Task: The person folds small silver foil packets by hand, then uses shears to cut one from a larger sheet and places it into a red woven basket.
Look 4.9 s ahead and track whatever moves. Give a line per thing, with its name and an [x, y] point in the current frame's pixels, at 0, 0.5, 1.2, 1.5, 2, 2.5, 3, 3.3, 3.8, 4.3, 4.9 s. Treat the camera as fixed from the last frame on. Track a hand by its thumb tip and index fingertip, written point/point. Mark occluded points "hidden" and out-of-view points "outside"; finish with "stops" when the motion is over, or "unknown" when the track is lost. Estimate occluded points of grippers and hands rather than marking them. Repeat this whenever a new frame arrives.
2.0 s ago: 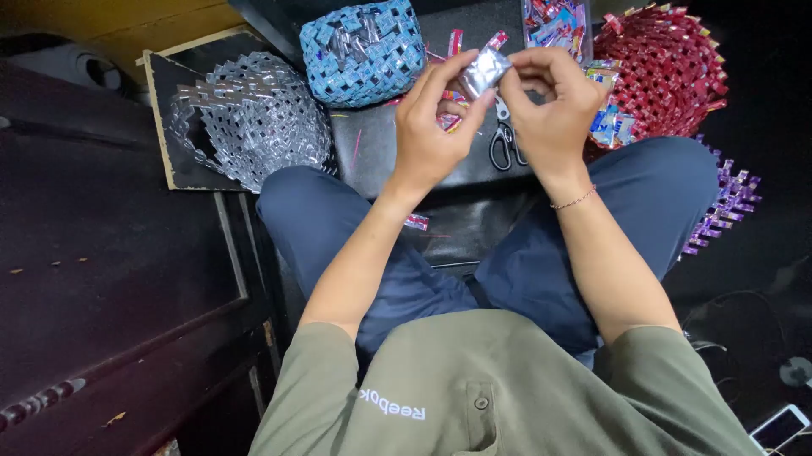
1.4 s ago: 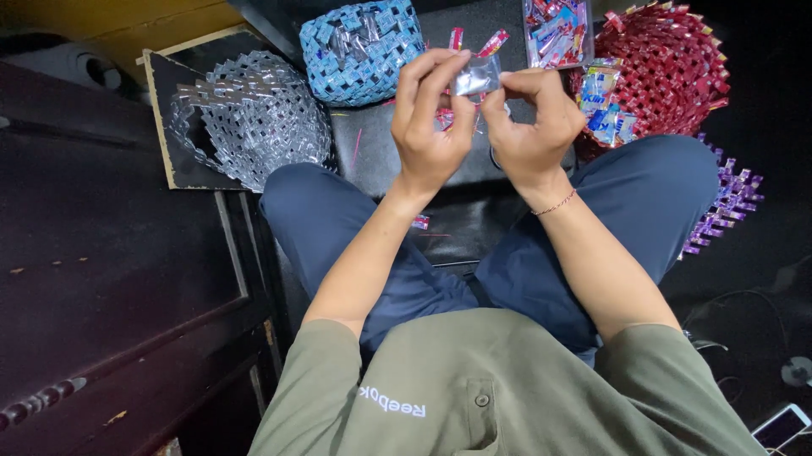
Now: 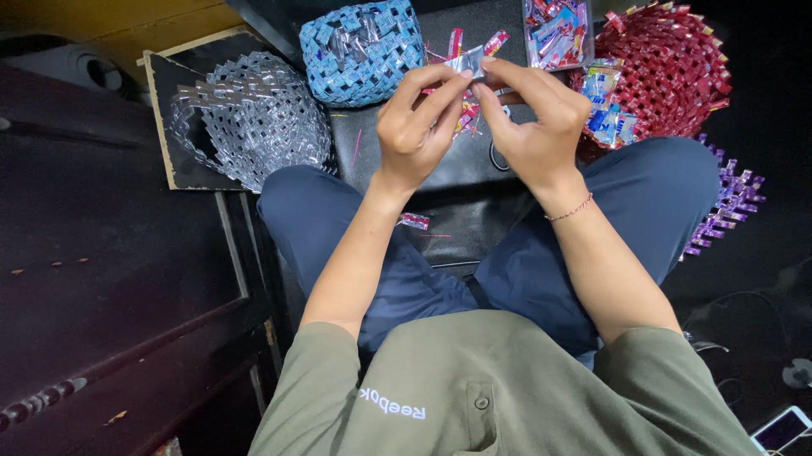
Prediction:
small silver foil wrapper: [467, 65] [476, 68] [476, 77] [479, 74] [484, 73] [482, 65] [482, 61] [482, 55] [477, 54] [476, 54] [496, 87]
left hand: [461, 91]/[467, 74] [470, 92]/[473, 78] [474, 97]/[461, 58] [463, 94]/[462, 85] [464, 92]/[459, 68] [475, 99]/[468, 67] [463, 87]/[430, 29] [452, 85]/[448, 54] [457, 83]/[447, 53] [457, 83]/[449, 45] [455, 84]/[460, 64]
right hand: [483, 87]/[487, 63] [483, 97]/[496, 50] [486, 92]/[505, 74] [494, 90]/[509, 76] [495, 89]/[517, 74] [496, 78]/[513, 56] [500, 75]/[532, 55] [508, 65]/[536, 50] [493, 83]/[511, 57] [496, 80]/[510, 46] [502, 81]/[504, 58]

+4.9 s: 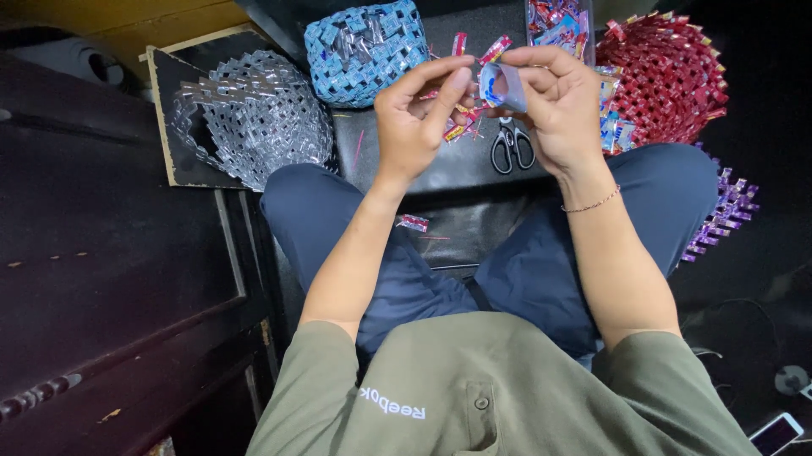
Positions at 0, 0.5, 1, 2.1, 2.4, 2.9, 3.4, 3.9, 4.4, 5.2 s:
small silver foil wrapper: [502, 87] [502, 101] [497, 112] [468, 109] [467, 109] [474, 112] [493, 110] [494, 110] [484, 88] [497, 99]
left hand: [463, 83]/[469, 63] [469, 93]/[481, 81] [474, 111]/[482, 97] [470, 113]/[478, 88] [472, 113]/[474, 89] [471, 106]/[475, 92] [477, 101]/[480, 93] [479, 104]/[482, 91] [465, 98]/[465, 87] [478, 111]/[469, 111]
right hand: [509, 82]/[511, 58] [508, 93]/[506, 78] [504, 105]/[507, 94] [494, 109]/[493, 89] [489, 111]/[490, 90] [489, 114]/[490, 92] [498, 102]/[499, 89] [504, 102]/[501, 87] [514, 81]/[503, 77] [516, 93]/[510, 42]

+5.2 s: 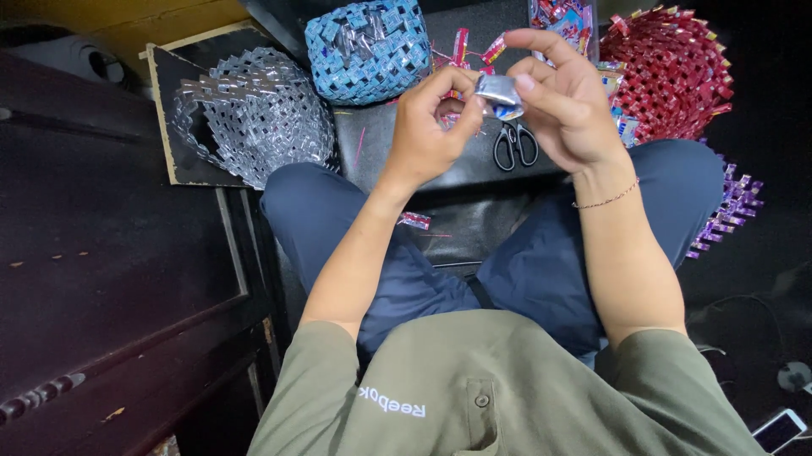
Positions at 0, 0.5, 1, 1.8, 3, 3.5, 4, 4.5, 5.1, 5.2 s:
small silver foil wrapper: [500, 95] [512, 100] [505, 93] [498, 91] [494, 116] [503, 118] [504, 115] [498, 105] stops
left hand: [480, 107]/[471, 107] [487, 114]/[471, 94] [470, 100]/[470, 74] [484, 93]/[481, 60] [485, 115]/[488, 107] [483, 117]/[489, 104] [484, 119]/[492, 108] [481, 114]/[486, 109] [478, 108]/[489, 90] [482, 105]/[494, 82]
right hand: [519, 89]/[513, 36] [536, 84]/[522, 33] [542, 89]/[518, 35] [512, 87]/[513, 66] [507, 118]/[513, 74] [504, 110]/[508, 98] [509, 113]/[510, 92] [509, 107]/[510, 87] [498, 100]/[500, 86] [500, 98]/[505, 84]

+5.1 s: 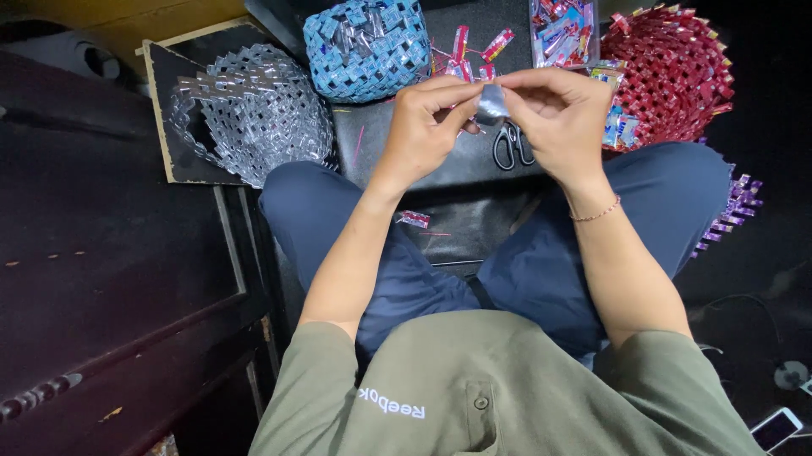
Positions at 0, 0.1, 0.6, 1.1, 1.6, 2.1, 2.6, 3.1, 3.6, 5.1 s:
small silver foil wrapper: [492, 103] [495, 100] [511, 76] [497, 81] [491, 87] [511, 89] [507, 91] [496, 93] [486, 92] [496, 87]
left hand: [480, 105]/[491, 87] [484, 103]/[496, 80] [505, 109]/[498, 57] [487, 101]/[482, 73] [474, 96]/[480, 70] [501, 109]/[504, 83] [485, 103]/[491, 86] [476, 102]/[481, 91] [476, 102]/[475, 101] [484, 101]/[489, 90]
right hand: [500, 97]/[502, 83] [502, 95]/[507, 82] [523, 74]/[520, 57] [518, 80]/[517, 64] [510, 95]/[516, 75] [528, 84]/[533, 70] [516, 100]/[522, 82] [510, 103]/[512, 87] [498, 104]/[492, 91] [513, 89]/[511, 77]

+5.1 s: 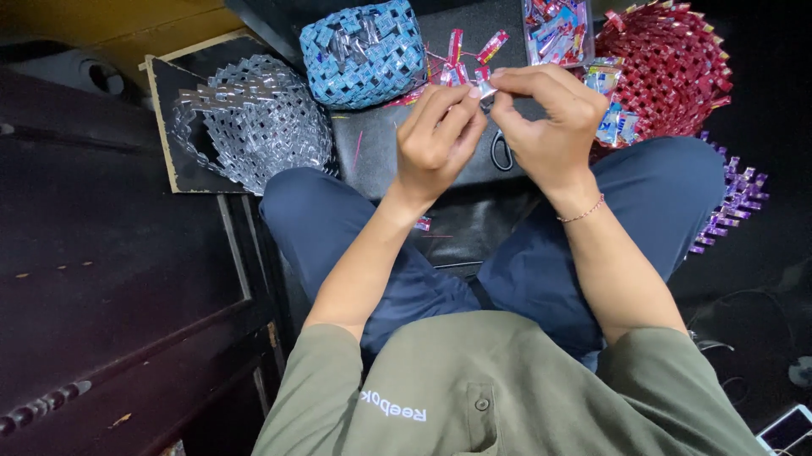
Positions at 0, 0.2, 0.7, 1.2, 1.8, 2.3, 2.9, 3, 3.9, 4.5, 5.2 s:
small silver foil wrapper: [485, 90] [486, 88] [499, 77] [496, 69] [478, 81] [481, 100] [488, 97] [486, 95] [485, 95] [495, 92] [483, 112]
left hand: [474, 104]/[477, 93] [488, 111]/[473, 86] [496, 110]/[490, 82] [474, 96]/[477, 73] [471, 104]/[457, 61] [474, 110]/[468, 82] [475, 109]/[474, 83] [474, 108]/[472, 83] [480, 108]/[474, 82] [474, 101]/[475, 73] [475, 105]/[477, 90]
right hand: [502, 91]/[498, 79] [505, 84]/[503, 68] [511, 75]/[524, 59] [507, 84]/[516, 63] [499, 95]/[502, 78] [494, 111]/[497, 94] [499, 104]/[507, 88] [499, 104]/[505, 87] [495, 94]/[496, 79] [499, 90]/[492, 80] [495, 110]/[498, 99]

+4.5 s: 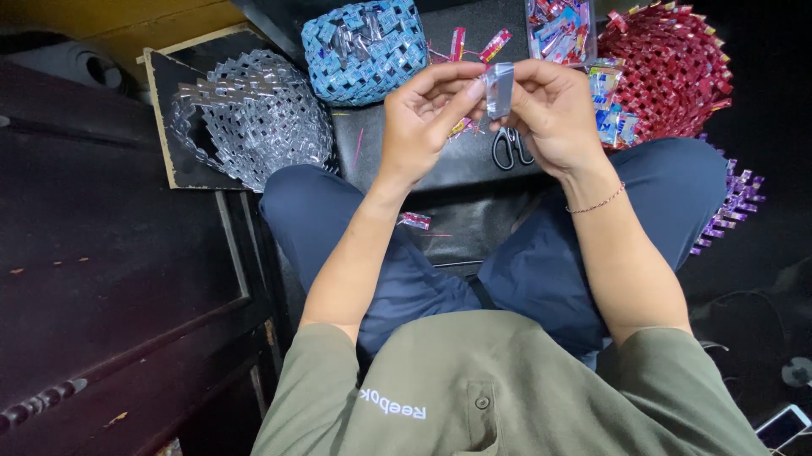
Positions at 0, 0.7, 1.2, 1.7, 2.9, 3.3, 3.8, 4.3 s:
small silver foil wrapper: [499, 90] [487, 110] [487, 101] [479, 118] [490, 99] stops
left hand: [478, 98]/[479, 71] [479, 103]/[481, 88] [474, 97]/[477, 81] [474, 111]/[480, 94] [482, 93]/[480, 75] [479, 103]/[488, 77] [482, 102]/[488, 77] [485, 99]/[484, 83]
right hand: [503, 88]/[496, 78] [498, 108]/[501, 97] [501, 97]/[504, 81] [503, 109]/[502, 95] [492, 101]/[499, 84] [500, 101]/[497, 91] stops

